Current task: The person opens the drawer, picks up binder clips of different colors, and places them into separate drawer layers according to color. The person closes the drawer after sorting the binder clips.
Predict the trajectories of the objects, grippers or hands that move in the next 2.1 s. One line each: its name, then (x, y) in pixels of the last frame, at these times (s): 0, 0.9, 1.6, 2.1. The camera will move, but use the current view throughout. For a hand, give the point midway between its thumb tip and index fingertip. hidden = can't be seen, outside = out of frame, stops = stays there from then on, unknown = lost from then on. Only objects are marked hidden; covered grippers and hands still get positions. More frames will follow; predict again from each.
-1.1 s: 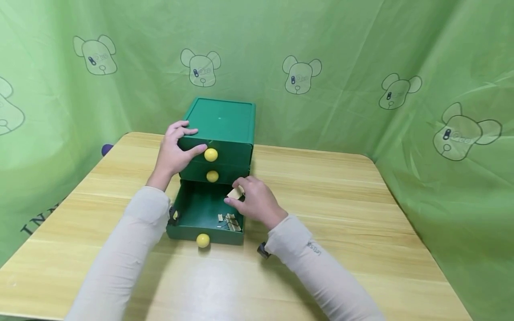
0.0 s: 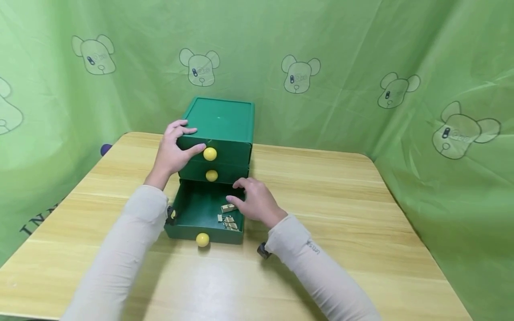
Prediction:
green drawer with yellow knob: (207, 214) (207, 214) (209, 208) (210, 201)
left hand: (214, 138) (185, 197) (187, 198) (194, 191)
right hand: (243, 192) (266, 202) (255, 205) (257, 196)

